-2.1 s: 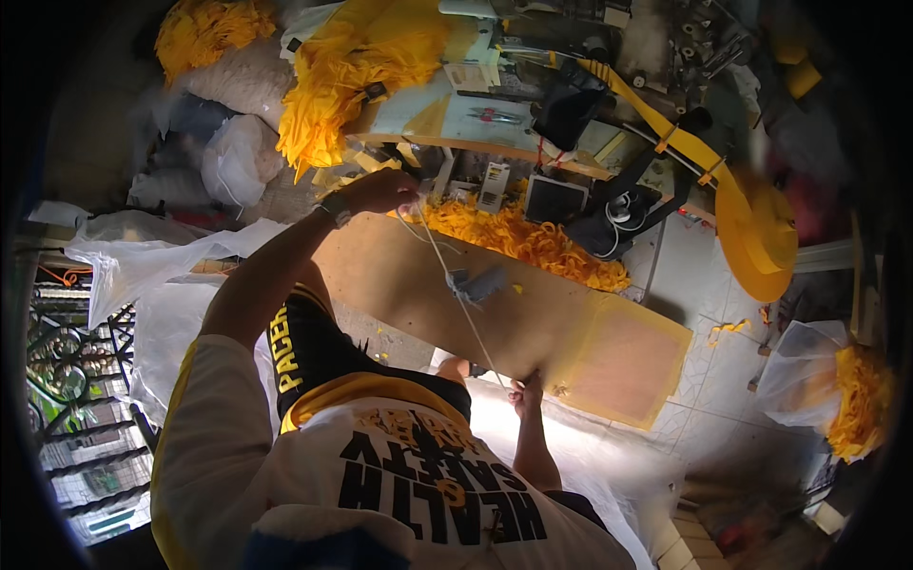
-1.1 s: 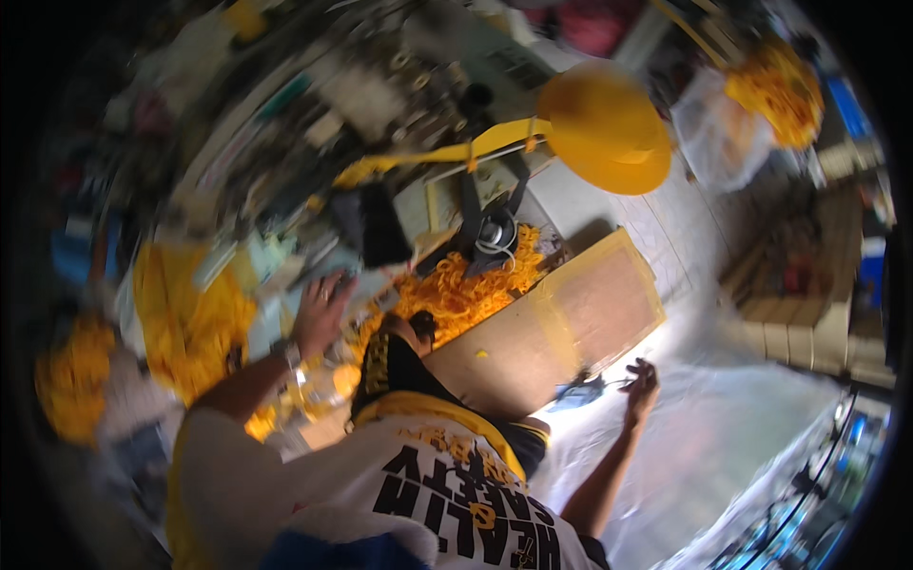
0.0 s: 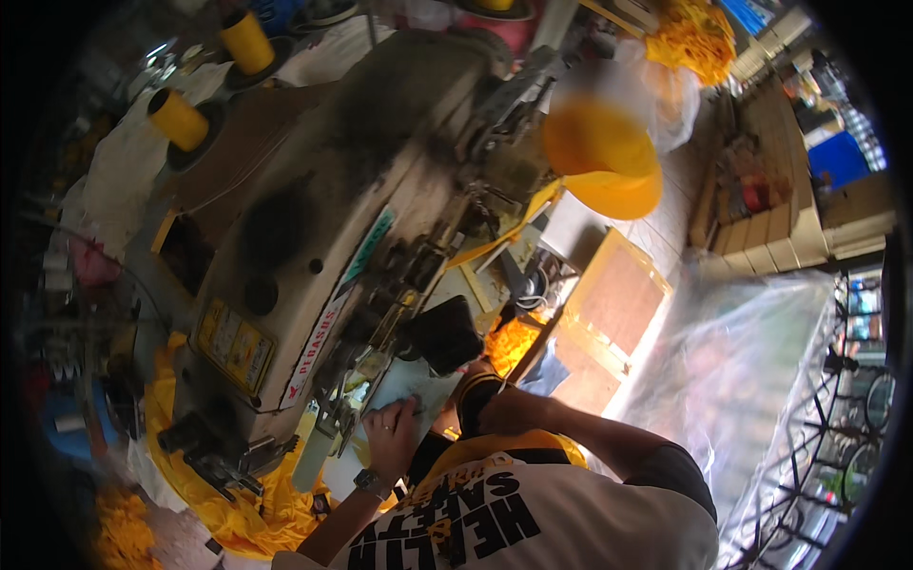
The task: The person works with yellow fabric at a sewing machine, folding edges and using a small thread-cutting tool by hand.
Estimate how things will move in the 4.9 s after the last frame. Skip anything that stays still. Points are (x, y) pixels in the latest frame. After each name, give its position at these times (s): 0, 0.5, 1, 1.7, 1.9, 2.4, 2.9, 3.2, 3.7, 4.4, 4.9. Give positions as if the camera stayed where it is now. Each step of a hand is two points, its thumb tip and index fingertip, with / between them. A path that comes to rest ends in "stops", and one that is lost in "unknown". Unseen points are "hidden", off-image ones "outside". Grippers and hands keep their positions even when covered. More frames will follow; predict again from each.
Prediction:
light blue cloth with white cord: (545, 373) (469, 451) (384, 520) (418, 514) (420, 513) (418, 518) (449, 495) (443, 517) stops
small metal thread snips: hidden hidden hidden hidden hidden hidden hidden (417, 531) (431, 505) (340, 456) (313, 468)
yellow shirt with black patch: (237, 466) (237, 466) (237, 466) (237, 466) (237, 466) (237, 466) (237, 466) (237, 466) (237, 466) (227, 474) (219, 423)
pile of yellow shirts: (235, 499) (235, 499) (235, 499) (235, 499) (235, 499) (235, 499) (235, 499) (235, 499) (235, 499) (235, 499) (259, 457)
left hand: (410, 423)/(411, 401) (421, 424)/(399, 408) (410, 509)/(401, 499) (428, 524)/(426, 533) (428, 524)/(423, 532) (425, 534)/(421, 537) (476, 525)/(463, 520) (422, 540)/(412, 537) (438, 515)/(413, 491) (229, 460)/(205, 435) (282, 542)/(275, 544)
right hand: (485, 434)/(491, 425) (445, 458)/(434, 458) (358, 555)/(363, 553) (535, 366)/(531, 363) (529, 363)/(527, 361) (531, 355)/(532, 350) (449, 468)/(439, 452) (432, 493)/(431, 485) (368, 496)/(366, 503) (289, 449)/(302, 453) (256, 453)/(268, 454)

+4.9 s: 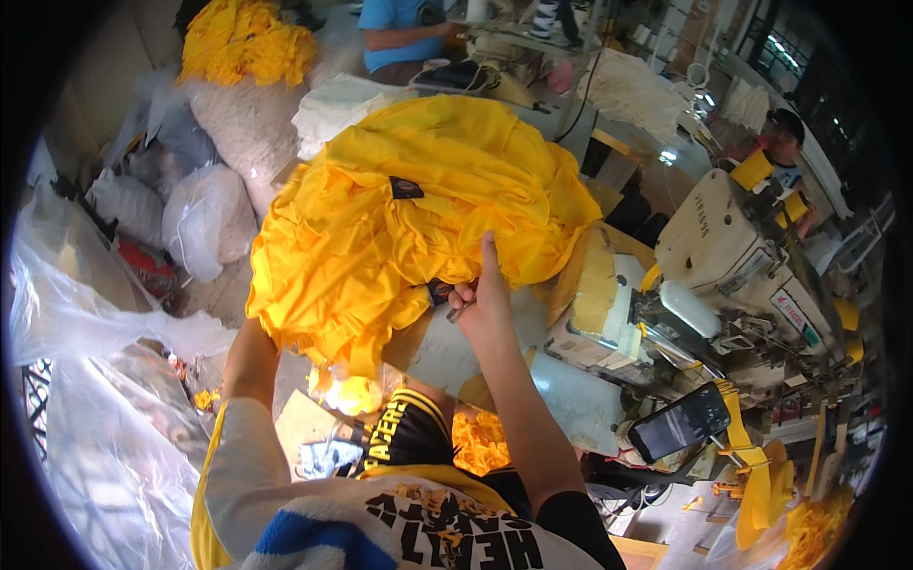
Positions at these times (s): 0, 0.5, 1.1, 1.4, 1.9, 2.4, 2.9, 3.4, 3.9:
small metal thread snips: (461, 305) (514, 269) (510, 358) (493, 378) (518, 366) (518, 363) (496, 366) (501, 370) (505, 367)
yellow shirt with black patch: (428, 192) (438, 165) (466, 177) (460, 182) (431, 183) (427, 204) (442, 192) (441, 203) (447, 194)
pile of yellow shirts: (407, 235) (444, 201) (445, 226) stops
left hand: (286, 244)/(279, 235) (375, 163)/(366, 144) (460, 146)/(458, 127) (477, 160)/(466, 155) (392, 214)/(390, 197) (384, 76)/(387, 64) (469, 210)/(469, 180) (420, 286)/(427, 259) (566, 192)/(564, 188)
right hand: (488, 234)/(476, 249) (543, 223)/(565, 221) (485, 376)/(488, 355) (489, 378)/(492, 363) (519, 365)/(521, 360) (518, 362)/(521, 355) (497, 367)/(506, 361) (500, 371)/(510, 364) (506, 373)/(516, 362)

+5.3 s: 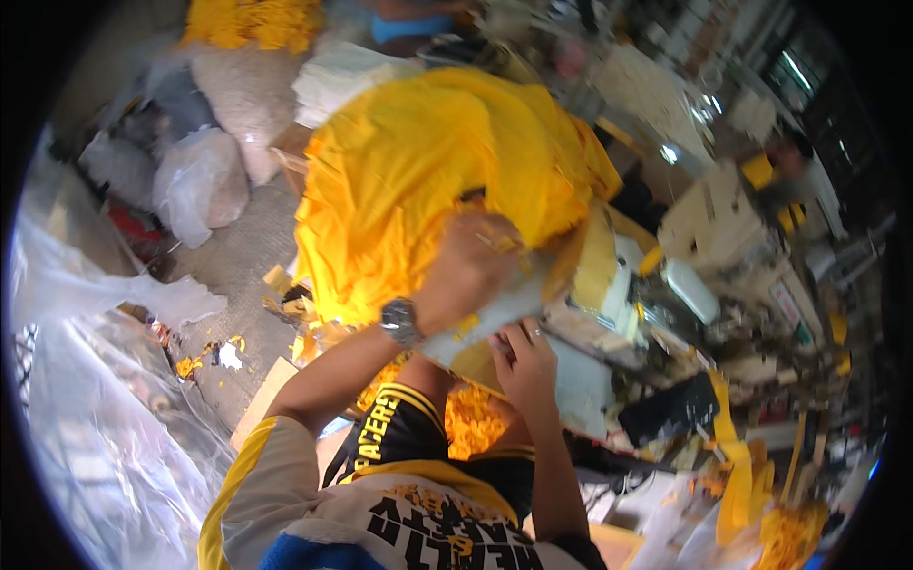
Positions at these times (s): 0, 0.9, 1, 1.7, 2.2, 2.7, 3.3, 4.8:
small metal thread snips: (504, 343) (490, 325) (495, 307) (520, 282) (511, 271) (489, 308) (561, 298) (653, 70)
left hand: (506, 267)/(522, 250) (486, 252)/(488, 247) (475, 250)/(477, 245) (492, 257)/(488, 255) (491, 353)/(493, 353) (470, 261)/(480, 239) (421, 260)/(425, 226) (424, 260)/(427, 228)
right hand: (498, 346)/(505, 338) (490, 329)/(505, 328) (486, 313)/(505, 314) (508, 290)/(520, 280) (497, 274)/(512, 280) (485, 315)/(498, 303) (529, 278)/(596, 211) (612, 17)/(601, 31)

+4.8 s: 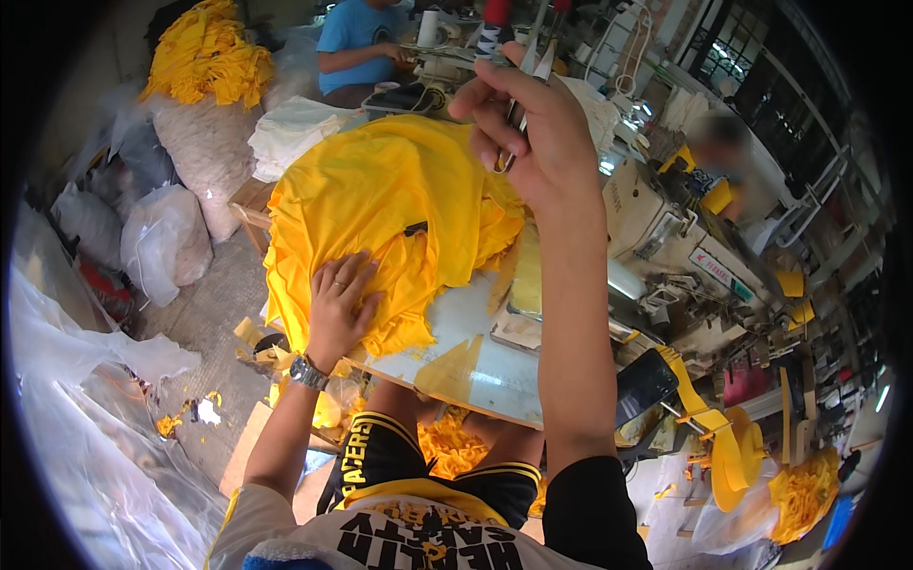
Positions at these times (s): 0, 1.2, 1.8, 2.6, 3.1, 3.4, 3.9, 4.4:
small metal thread snips: (525, 97) (382, 104) (388, 60) (411, 75) (396, 42) (417, 179) (459, 400) (418, 346)
yellow shirt with black patch: (378, 207) (378, 207) (378, 207) (378, 207) (378, 207) (378, 207) (372, 239) (371, 234)
left hand: (374, 295)/(372, 266) (376, 300)/(375, 267) (372, 299)/(372, 267) (369, 297)/(370, 266) (356, 295)/(356, 270) (335, 298)/(336, 282) (355, 317)/(361, 302) (365, 353)/(368, 345)
right hand: (486, 63)/(481, 76) (354, 76)/(361, 78) (365, 18)/outside (370, 30)/(364, 48) (362, 30)/(388, 10) (364, 162)/(370, 129) (440, 409)/(434, 366) (367, 325)/(381, 321)

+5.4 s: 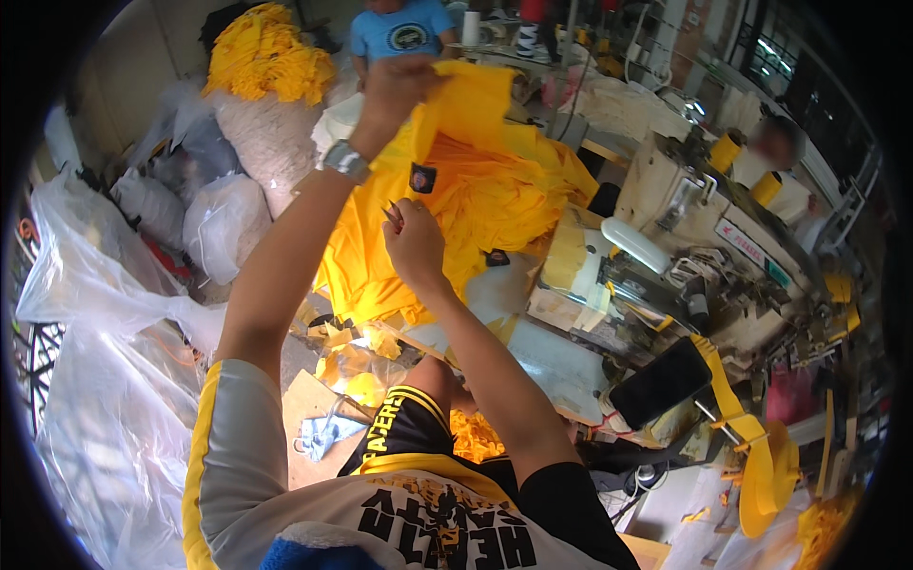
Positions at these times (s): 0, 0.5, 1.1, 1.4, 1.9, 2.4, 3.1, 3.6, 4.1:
small metal thread snips: (394, 217) (467, 259) (567, 321) (563, 310) (565, 306) (579, 339) (576, 332) (581, 332) (529, 362)
yellow shirt with black patch: (435, 150) (442, 260) (469, 251) (463, 250) (458, 252) (450, 237) (440, 228) (443, 224) (454, 232)
left hand: (441, 74)/(441, 73) (449, 115)/(447, 116) (550, 284)/(552, 279) (546, 296)/(552, 287) (545, 298)/(550, 289) (549, 302)/(549, 303) (547, 311)/(551, 310) (547, 309)/(558, 301) (531, 209)/(533, 207)
right hand: (381, 222)/(399, 212) (490, 407)/(486, 387) (558, 328)/(578, 307) (559, 315)/(571, 298) (558, 309)/(569, 294) (550, 320)/(575, 311) (557, 326)/(566, 317) (560, 315)/(561, 314) (509, 348)/(528, 341)

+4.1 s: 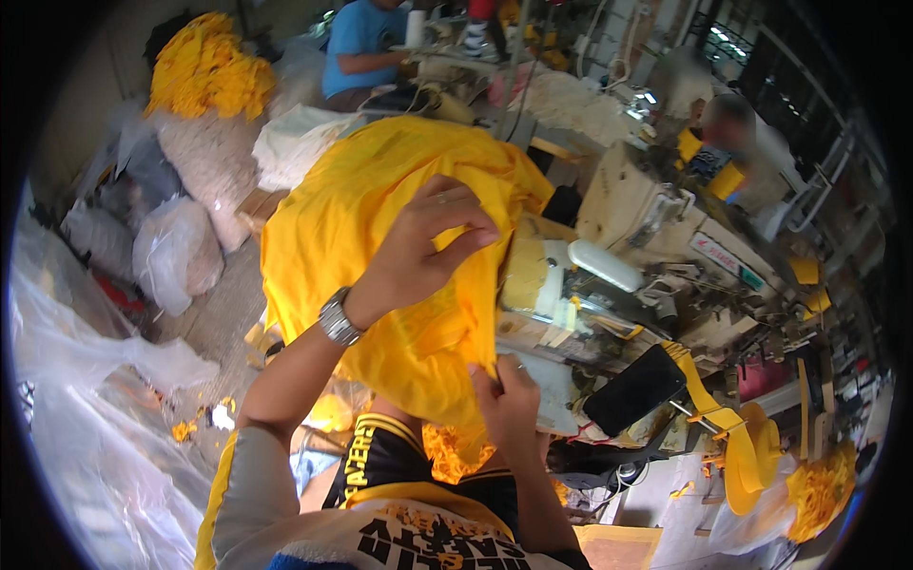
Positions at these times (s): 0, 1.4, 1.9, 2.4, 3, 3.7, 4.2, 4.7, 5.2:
small metal thread snips: (496, 385) (518, 369) (535, 407) (526, 426) (523, 429) hidden hidden hidden hidden
yellow shirt with black patch: (407, 264) (406, 291) (409, 284) (412, 280) (417, 273) (429, 295) (450, 291) (450, 286) (442, 287)
left hand: (489, 235)/(491, 233) (512, 235)/(519, 230) (546, 257)/(543, 251) (536, 308)/(540, 297) (532, 318)/(543, 297) (548, 329)/(562, 308) (557, 326)/(569, 305) stops
right hand: (474, 373)/(493, 364) (493, 350)/(502, 350) (507, 414)/(508, 418) (505, 419)/(500, 422) (498, 424)/(496, 429) (534, 445)/(527, 436) (546, 440)/(537, 432) (536, 437)/(529, 430) (546, 434)/(538, 430)

